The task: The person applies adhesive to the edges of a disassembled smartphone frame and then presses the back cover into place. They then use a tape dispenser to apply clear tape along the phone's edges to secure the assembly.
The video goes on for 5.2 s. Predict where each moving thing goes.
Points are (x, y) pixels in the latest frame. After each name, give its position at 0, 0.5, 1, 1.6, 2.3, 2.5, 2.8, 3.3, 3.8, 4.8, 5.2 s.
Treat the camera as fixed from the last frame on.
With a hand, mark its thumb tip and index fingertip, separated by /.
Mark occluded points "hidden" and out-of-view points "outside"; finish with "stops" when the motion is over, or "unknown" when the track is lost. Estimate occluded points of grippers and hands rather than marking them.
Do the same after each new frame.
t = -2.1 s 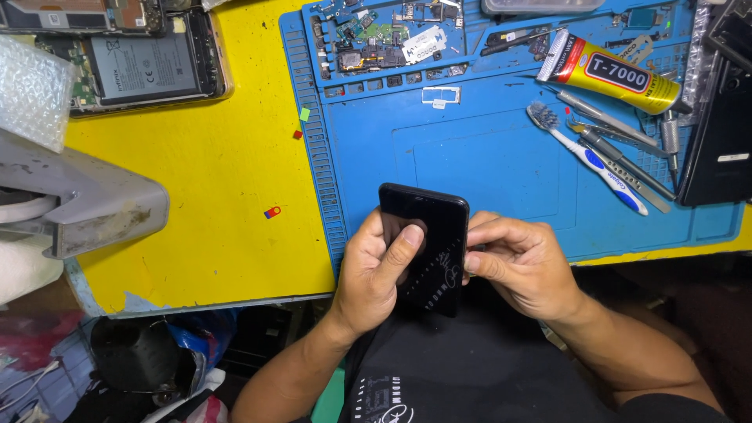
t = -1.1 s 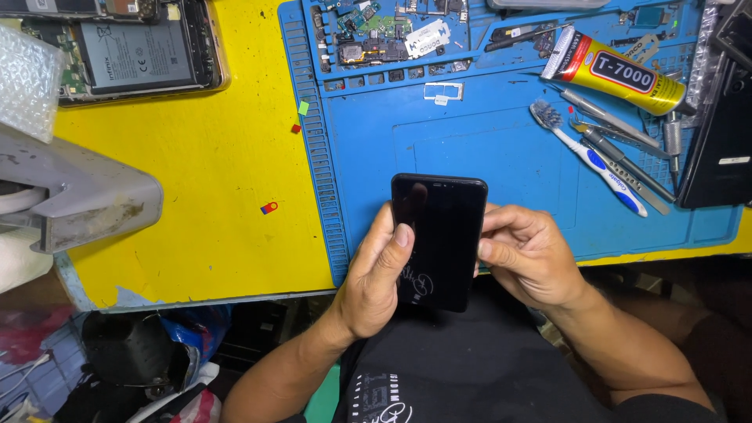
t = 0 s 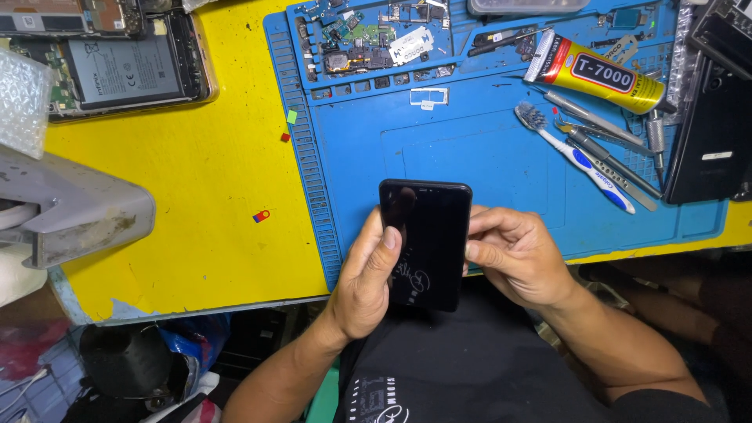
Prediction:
black vivo smartphone: (425, 244) (439, 251) (447, 265) (252, 336) (267, 352) (290, 338) (314, 330) (320, 336) (325, 332) (380, 353) (388, 355)
gray tape dispenser: (41, 209) (41, 209) (41, 209) (41, 209) (177, 208) (238, 203) (217, 216) (207, 220) stops
piece of clear tape: hidden hidden hidden hidden hidden hidden hidden hidden (335, 278) (412, 341) (418, 345)
left hand: (403, 234)/(416, 179) (413, 253)/(423, 232) (415, 281)/(419, 263) (224, 336)/(248, 326) (246, 335)/(268, 329) (269, 320)/(290, 317) (300, 313)/(311, 316) (307, 326)/(324, 309) (320, 321)/(333, 308) (396, 344)/(361, 353) (411, 359)/(378, 356)
right hand: (464, 249)/(459, 232) (474, 265)/(469, 219) (440, 274)/(439, 249) (123, 308)/(95, 242) (243, 298)/(223, 238) (301, 301)/(283, 242) (308, 303)/(290, 259) (304, 279)/(305, 269) (344, 288)/(345, 282) (424, 344)/(427, 345) (431, 352)/(435, 351)

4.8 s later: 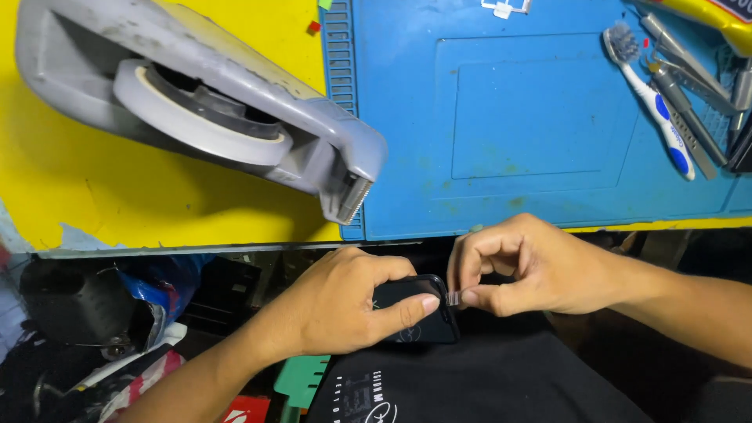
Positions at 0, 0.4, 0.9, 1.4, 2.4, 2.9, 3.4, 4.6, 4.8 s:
black vivo smartphone: (411, 310) (420, 313) (423, 314) (428, 322) (415, 317) (368, 312) (313, 301) (312, 270) (311, 276)
left hand: (432, 301)/(387, 308) (451, 318)/(405, 314) (451, 314)/(398, 315) (451, 318)/(407, 313) (420, 261)/(439, 316) (352, 275)/(364, 259) (309, 295)/(306, 260) (334, 283)/(312, 232) (337, 290)/(322, 236)
right hand: (468, 303)/(472, 303) (472, 312)/(478, 311) (475, 312)/(477, 312) (473, 313)/(471, 314) (448, 263)/(454, 239) (429, 199)/(417, 161) (370, 218)/(336, 171) (396, 221)/(399, 215) (391, 204)/(392, 200)

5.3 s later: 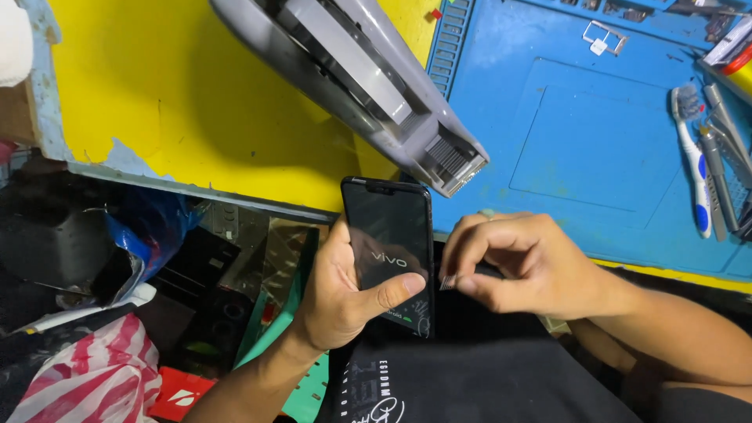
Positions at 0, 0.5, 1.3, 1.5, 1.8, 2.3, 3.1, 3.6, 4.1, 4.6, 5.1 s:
black vivo smartphone: (389, 258) (397, 266) (423, 285) (444, 303) (461, 300) (448, 282) (383, 266) (412, 254) (499, 266) (493, 256) (485, 254)
gray tape dispenser: (347, 65) (347, 65) (347, 65) (347, 65) (347, 65) (347, 65) (433, 54) outside outside (486, 107) (486, 107)
piece of clear tape: (448, 282) (437, 296) (449, 311) hidden hidden hidden hidden hidden hidden hidden hidden
left hand: (419, 279)/(402, 227) (420, 295)/(403, 236) (448, 311)/(440, 240) (470, 328)/(473, 262) (477, 317)/(485, 267) (448, 313)/(454, 257) (401, 300)/(387, 241) (430, 299)/(419, 228) (506, 308)/(504, 237) (503, 293)/(501, 252) (490, 284)/(488, 250)
right hand: (458, 282)/(463, 286) (443, 302)/(454, 306) (446, 314)/(449, 310) (449, 311)/(461, 293) (470, 317)/(485, 280) (561, 199)/(578, 179) (465, 199)/(501, 155) (469, 138)/(522, 97) (551, 147)/(543, 116) (548, 129)/(557, 122) (546, 161)/(548, 158)

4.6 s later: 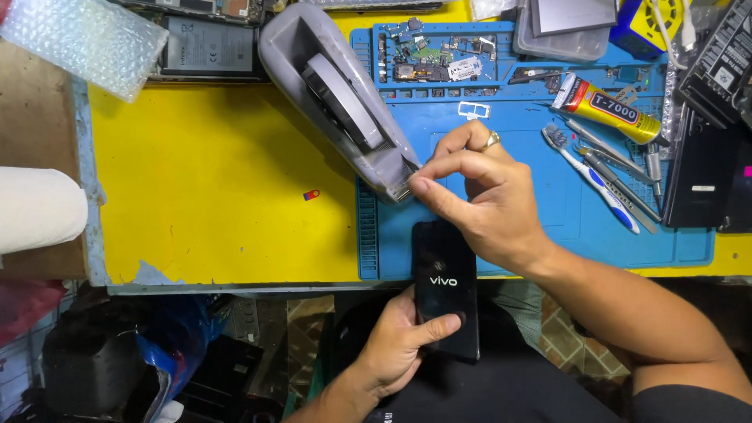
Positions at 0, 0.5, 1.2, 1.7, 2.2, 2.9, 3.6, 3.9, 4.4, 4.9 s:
black vivo smartphone: (445, 289) (442, 290) (441, 290) (444, 280) (443, 280) (442, 281) (439, 287) (431, 289) (431, 292) (443, 308)
piece of clear tape: hidden (425, 199) (505, 231) (485, 338) (468, 343) (469, 345) (464, 352) hidden hidden hidden
left hand: (458, 319)/(454, 285) (449, 314)/(447, 286) (453, 321)/(446, 294) (459, 322)/(445, 289) (462, 332)/(444, 285) (465, 338)/(440, 283) (446, 317)/(442, 292) (435, 317)/(442, 313) (431, 325)/(441, 301) (400, 290)/(392, 262)
right hand: (415, 185)/(419, 180) (430, 205)/(431, 203) (521, 230)/(522, 228) (494, 341)/(500, 345) (481, 345)/(483, 346) (476, 346)/(478, 347) (470, 353)/(466, 352) (453, 355)/(454, 344) (457, 302)/(455, 295) (478, 335)/(494, 309)

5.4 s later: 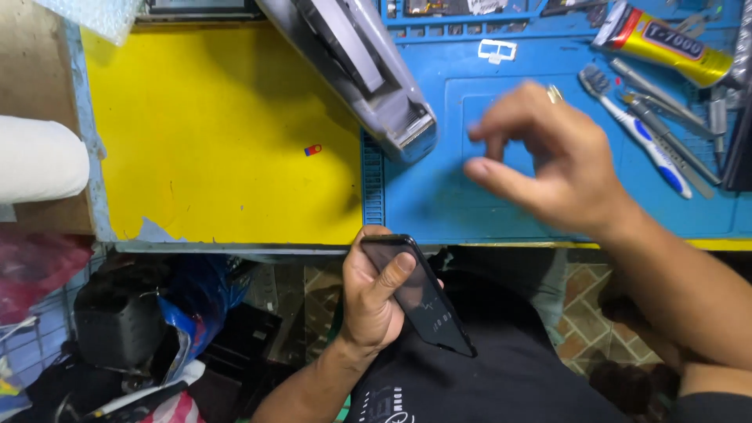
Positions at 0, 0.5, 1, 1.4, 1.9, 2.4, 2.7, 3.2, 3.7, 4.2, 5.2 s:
black vivo smartphone: (419, 294) (404, 286) (402, 279) (405, 280) (410, 291) (426, 291) (431, 294) (435, 299) (442, 313) (436, 315) (378, 252)
piece of clear tape: hidden hidden hidden (429, 146) (448, 198) (462, 277) (468, 279) (473, 283) (461, 278) hidden hidden
left hand: (410, 257)/(389, 241) (399, 253)/(379, 235) (398, 246)/(381, 235) (400, 246)/(386, 236) (421, 267)/(404, 250) (446, 273)/(425, 259) (456, 282)/(428, 264) (460, 283)/(433, 267) (453, 273)/(451, 272) (438, 273)/(456, 285) (368, 230)/(369, 214)
right hand: (469, 169)/(471, 139) (407, 127)/(413, 120) (428, 138)/(433, 136) (436, 156)/(438, 157) (457, 202)/(461, 209) (469, 282)/(479, 285) (472, 283)/(483, 287) (481, 287)/(484, 289) (465, 280)/(471, 278) (448, 274)/(455, 252) (404, 125)/(410, 120)

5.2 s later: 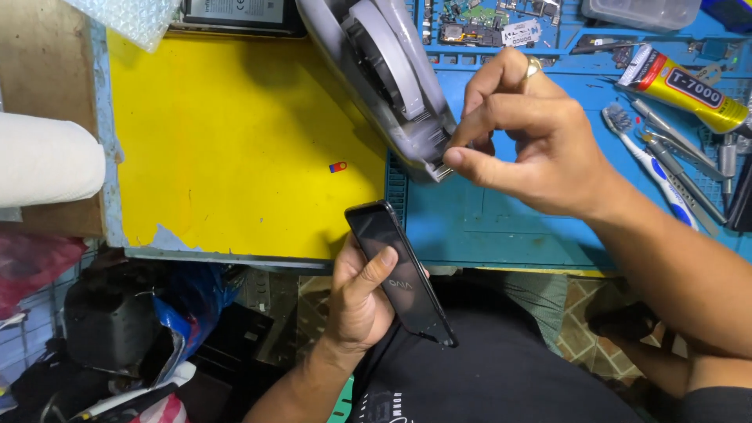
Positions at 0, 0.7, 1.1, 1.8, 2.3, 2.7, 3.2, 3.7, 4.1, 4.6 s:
black vivo smartphone: (401, 275) (405, 280) (411, 284) (444, 287) (447, 293) (455, 306) (461, 323) (449, 315) (379, 258) (373, 251)
piece of clear tape: hidden (464, 183) (466, 169) (479, 295) (484, 299) (482, 304) hidden hidden hidden hidden
left hand: (393, 252)/(392, 235) (404, 260)/(405, 239) (418, 268)/(409, 248) (464, 284)/(453, 259) (473, 296)/(458, 262) (472, 296)/(467, 264) (461, 292)/(470, 292) (449, 308)/(458, 302) (370, 251)/(386, 243) (385, 266)/(373, 226)
right hand: (445, 158)/(450, 152) (472, 189)/(476, 191) (473, 177)/(471, 180) (491, 303)/(499, 304) (491, 306)/(500, 308) (489, 305)/(491, 307) (473, 294)/(496, 286) (500, 229)/(483, 219) (456, 168)/(447, 141) (448, 154)/(458, 150)

